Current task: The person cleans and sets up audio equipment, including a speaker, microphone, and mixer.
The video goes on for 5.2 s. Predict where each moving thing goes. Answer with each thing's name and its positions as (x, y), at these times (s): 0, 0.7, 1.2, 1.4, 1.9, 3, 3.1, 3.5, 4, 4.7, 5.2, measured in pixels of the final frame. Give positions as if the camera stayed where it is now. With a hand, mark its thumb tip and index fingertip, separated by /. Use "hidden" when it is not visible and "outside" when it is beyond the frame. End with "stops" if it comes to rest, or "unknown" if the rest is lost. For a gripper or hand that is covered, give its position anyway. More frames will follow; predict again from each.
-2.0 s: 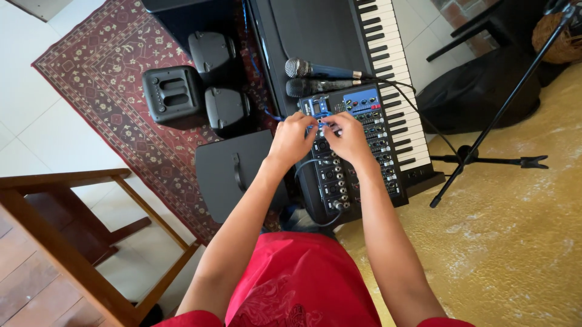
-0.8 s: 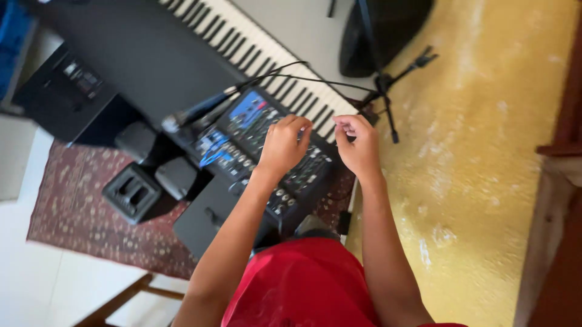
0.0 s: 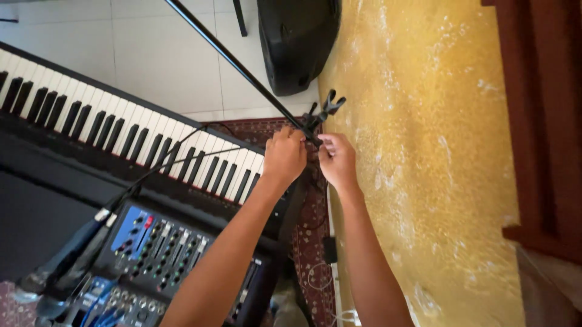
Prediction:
black microphone cable: (218, 152) (229, 161) (243, 166) (246, 170) (260, 170) (210, 138) (213, 144) (235, 164) (210, 175) stops
left hand: (302, 145)/(301, 139) (298, 152)/(298, 147) (314, 157)/(312, 148) (316, 162)/(316, 154) (349, 166)/(344, 162) (282, 149)/(283, 133) (284, 150)/(283, 135) (302, 146)/(303, 136) (287, 149)/(285, 140) outside outside
right hand: (323, 145)/(320, 136) (314, 148)/(317, 138) (327, 152)/(332, 148) (333, 158)/(341, 158) (354, 165)/(361, 161) (323, 160)/(320, 150) (337, 162)/(328, 153) (343, 147)/(336, 141) (320, 158)/(314, 150) outside outside

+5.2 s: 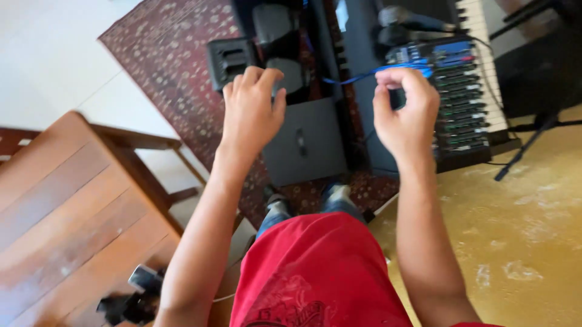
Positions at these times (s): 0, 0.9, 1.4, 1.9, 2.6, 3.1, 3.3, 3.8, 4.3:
left hand: (281, 92)/(278, 77) (220, 95)/(213, 80) (221, 0)/outside (226, 4)/outside outside outside outside outside outside
right hand: (384, 84)/(384, 76) (311, 80)/(308, 73) (292, 51)/(294, 39) (291, 59)/(294, 49) (255, 14)/(257, 1) outside outside outside outside

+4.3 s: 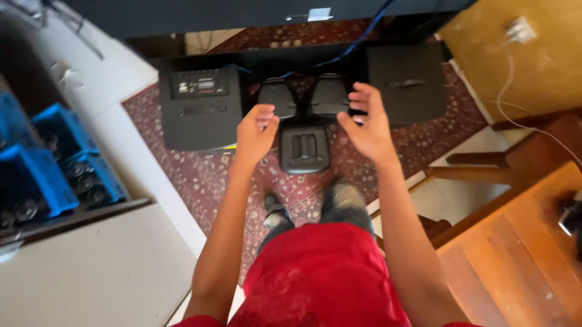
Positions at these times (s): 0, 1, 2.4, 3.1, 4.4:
black portable speaker with recessed top handle: (304, 148) (304, 148) (306, 151) (306, 154) (442, 167)
left hand: (276, 117)/(271, 109) (296, 132)/(297, 130) (301, 146)/(303, 147) (305, 152)/(306, 155) (453, 131)/(449, 154)
right hand: (342, 116)/(357, 87) (329, 130)/(326, 128) (317, 143)/(312, 147) (320, 147)/(309, 149) (489, 151)/(430, 142)

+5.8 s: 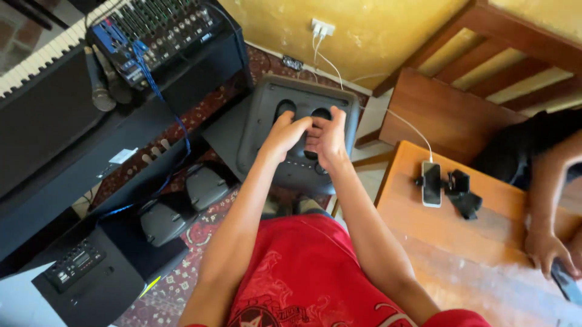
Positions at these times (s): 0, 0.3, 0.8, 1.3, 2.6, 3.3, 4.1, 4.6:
black portable speaker with recessed top handle: (301, 133) (307, 107) (309, 55) (307, 29) (290, 59) (289, 71) (289, 72) (296, 67)
left hand: (306, 121)/(306, 121) (315, 89)/(315, 98) (314, 35)/(315, 46) (309, 16)/(312, 21) (290, 48)/(293, 57) (289, 61)/(292, 67) (291, 62)/(294, 68) (302, 60)/(296, 62)
right hand: (335, 111)/(305, 121) (349, 71)/(313, 86) (341, 26)/(313, 48) (334, 7)/(313, 27) (306, 50)/(294, 58) (303, 61)/(292, 67) (304, 62)/(296, 68) (309, 56)/(300, 62)

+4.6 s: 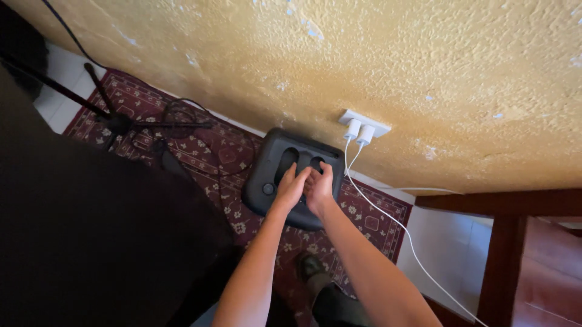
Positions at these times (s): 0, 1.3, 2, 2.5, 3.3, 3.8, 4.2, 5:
black portable speaker with recessed top handle: (295, 178) (294, 191) (289, 212) stops
left hand: (307, 169)/(294, 163) (307, 177)/(306, 176) (327, 289)/(313, 258) unknown
right hand: (322, 163)/(303, 165) (311, 177)/(300, 179) (360, 265)/(351, 231) unknown

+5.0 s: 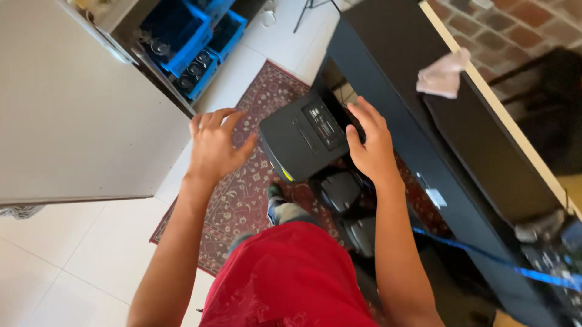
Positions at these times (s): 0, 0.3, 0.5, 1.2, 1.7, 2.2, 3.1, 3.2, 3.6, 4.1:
pale pink cloth: (442, 75) (442, 75) (442, 75) (442, 75) (442, 75) (449, 69) (391, 64) (381, 77) (371, 77) (318, 65)
left hand: (253, 136)/(244, 115) (249, 69)/(240, 44) (242, 28)/(234, 2) outside (378, 24)/(390, 15) (425, 57)/(431, 56) (396, 65)/(395, 72) (390, 73)/(380, 77) (358, 82)/(359, 82) (320, 66)/(326, 72)
right hand: (350, 128)/(350, 105) (320, 67)/(319, 40) (307, 35)/(306, 10) (361, 43)/(380, 28) (408, 76)/(431, 67) (426, 78)/(445, 79) (386, 49)/(394, 58) (386, 63)/(393, 72) (359, 81)/(391, 77) (322, 80)/(329, 86)

